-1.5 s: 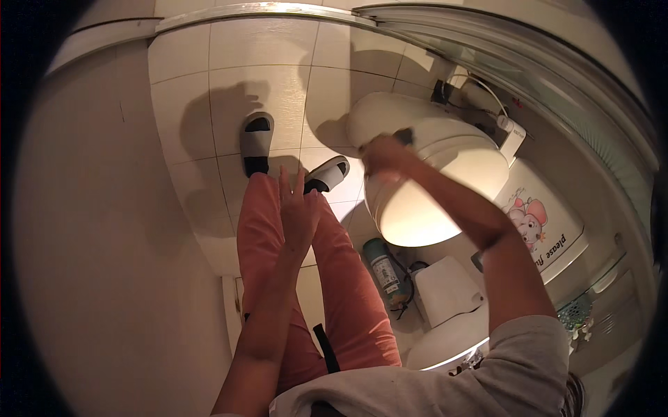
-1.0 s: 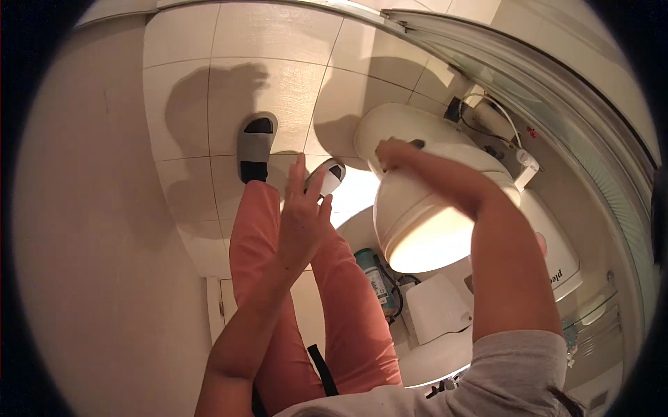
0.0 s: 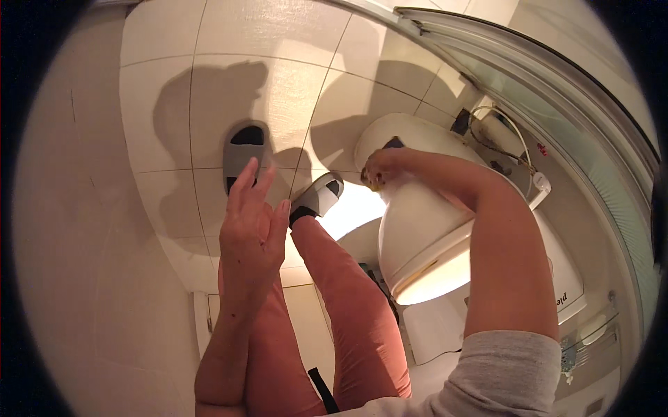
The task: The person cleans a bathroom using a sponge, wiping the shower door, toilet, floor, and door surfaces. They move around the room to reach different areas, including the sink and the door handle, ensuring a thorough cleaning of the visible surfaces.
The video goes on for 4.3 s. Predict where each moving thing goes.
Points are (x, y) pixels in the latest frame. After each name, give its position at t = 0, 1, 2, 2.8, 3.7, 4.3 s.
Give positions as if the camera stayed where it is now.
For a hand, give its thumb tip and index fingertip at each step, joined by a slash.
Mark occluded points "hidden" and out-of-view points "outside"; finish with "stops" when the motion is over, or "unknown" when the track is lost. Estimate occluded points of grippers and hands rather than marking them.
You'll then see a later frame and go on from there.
yellow and gray cleaning cloth: (379, 167) (343, 121) (168, 104) (306, 215) (333, 382) (318, 339)
left hand: (284, 204)/(271, 170) (341, 279)/(332, 256) (258, 316)/(240, 299) (282, 323)/(274, 314) (344, 383)/(326, 378) (352, 390)/(340, 376)
right hand: (381, 179)/(373, 177) (347, 134)/(346, 114) (165, 123)/(172, 101) (304, 211)/(305, 202) (322, 394)/(306, 377) (308, 345)/(296, 331)

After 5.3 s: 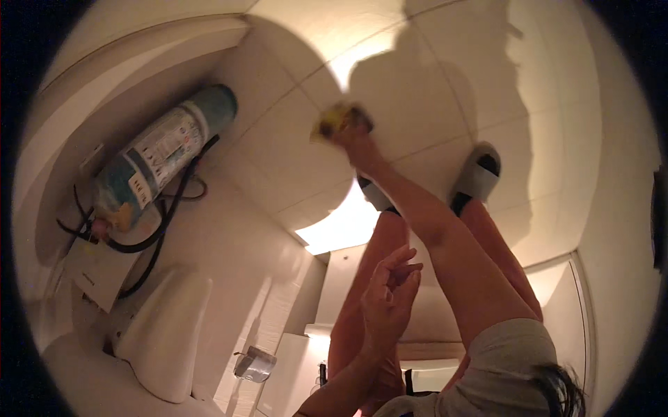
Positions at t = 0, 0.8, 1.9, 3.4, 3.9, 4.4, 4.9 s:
yellow and gray cleaning cloth: (342, 121) (258, 79) (507, 156) hidden hidden hidden hidden
left hand: (414, 275)/(403, 250) (339, 262)/(331, 239) (414, 309)/(400, 291) unknown
right hand: (349, 141)/(341, 128) (257, 102)/(244, 97) (515, 138)/(503, 109) unknown

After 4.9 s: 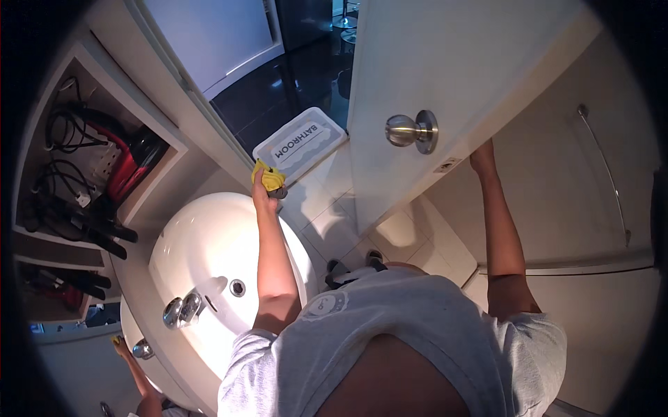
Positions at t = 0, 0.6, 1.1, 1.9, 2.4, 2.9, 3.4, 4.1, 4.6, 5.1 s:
yellow and gray cleaning cloth: (270, 179) (271, 181) (260, 188) (267, 183) (272, 183) (269, 182) (269, 181) (392, 160) (393, 170) (384, 178)
cream door with metal knob: (438, 78) (415, 65) (387, 19) (277, 26) (277, 59) (295, 24) stops
left hand: (259, 167)/(265, 167) (262, 167)/(267, 166) (239, 183)/(250, 175) (250, 177)/(262, 171) (256, 177)/(268, 172) (254, 173)/(265, 167) (253, 171)/(264, 165) (376, 138)/(394, 144) (393, 163)/(389, 160) (390, 167)/(389, 165)
right hand: (463, 125)/(463, 116) (426, 119)/(427, 124) (368, 129)/(373, 122) (210, 87)/(216, 83) (197, 77)/(204, 73) (203, 85)/(200, 66) (369, 171)/(368, 169) (395, 164)/(400, 145) (412, 157)/(409, 156) (370, 201)/(385, 149)

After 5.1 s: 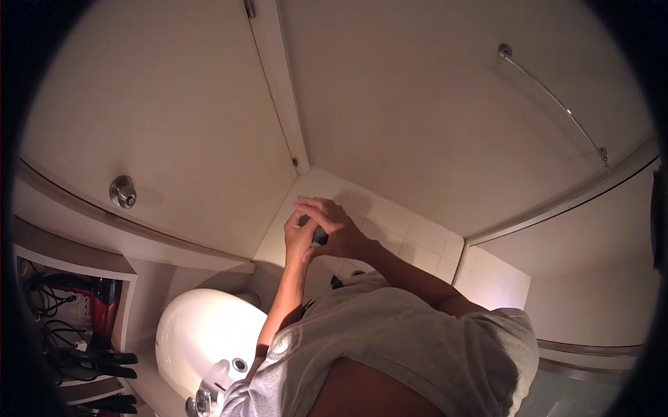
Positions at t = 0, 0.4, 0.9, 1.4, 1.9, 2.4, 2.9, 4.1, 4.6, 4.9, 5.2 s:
yellow and gray cleaning cloth: (313, 229) (315, 222) (325, 214) (326, 212) (320, 217) (280, 242) (260, 260) (273, 240) (267, 148) outside (254, 4)
left hand: (318, 213)/(317, 209) (322, 213)/(319, 206) (329, 214)/(326, 206) (313, 202)/(318, 197) (307, 207)/(320, 203) (272, 227)/(276, 223) (247, 246)/(253, 244) (265, 229)/(268, 228) (217, 171)/(241, 159) (226, 138)/(227, 137) (220, 142)/(221, 143)
right hand: (304, 263)/(298, 205) (308, 256)/(305, 197) (320, 232)/(314, 200) (318, 228)/(319, 198) (315, 229)/(322, 201) unknown

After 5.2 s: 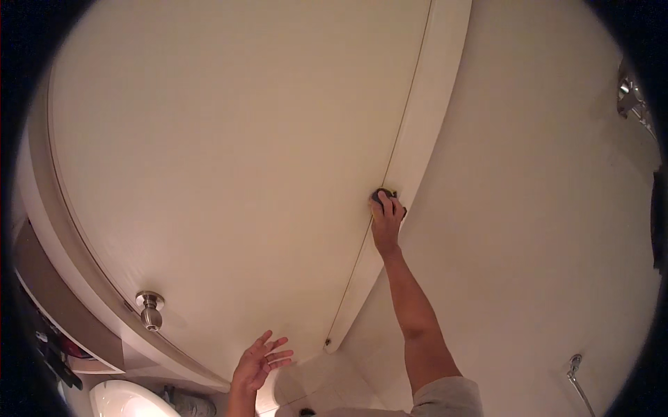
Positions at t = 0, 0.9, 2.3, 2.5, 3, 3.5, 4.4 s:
yellow and gray cleaning cloth: (385, 200) (145, 297) (146, 306) (80, 132) (71, 183) hidden hidden
left hand: (269, 343)/(270, 332) (145, 319)/(156, 310) (160, 330)/(149, 321) (163, 331)/(150, 321) (150, 333)/(140, 325) (131, 332)/(124, 324) unknown
right hand: (376, 212)/(371, 203) (148, 312)/(137, 295) (146, 308)/(141, 294) (95, 152)/(72, 137) (82, 204)/(67, 195) unknown

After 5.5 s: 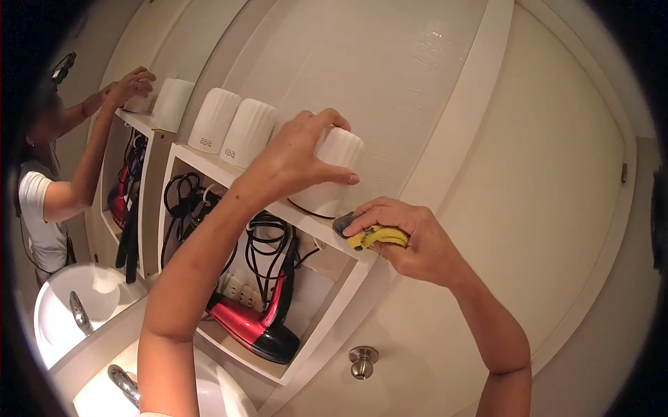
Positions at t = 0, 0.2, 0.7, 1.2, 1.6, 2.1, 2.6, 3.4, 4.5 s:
yellow and gray cleaning cloth: (368, 234) (376, 241) (430, 163) (463, 109) (477, 160) (459, 170) (583, 147) (612, 169) (579, 310)
white ribbed cup: (329, 173) (344, 178) (343, 175) (343, 175) (343, 175) (343, 175) (343, 175) (343, 175) hidden
left hand: (349, 178)/(340, 132) (362, 187)/(353, 138) (364, 174)/(345, 109) (337, 178)/(327, 131) (360, 183)/(350, 122) (422, 309)/(446, 281) (477, 329)/(502, 302) (523, 290)/(554, 262) (525, 283)/(552, 254)
right hand: (384, 247)/(356, 232) (389, 254)/(363, 238) (447, 175)/(426, 167) (468, 129)/(456, 106) (477, 186)/(468, 159) (469, 184)/(459, 172) (577, 152)/(574, 136) (609, 172)/(610, 161) (578, 316)/(575, 308)

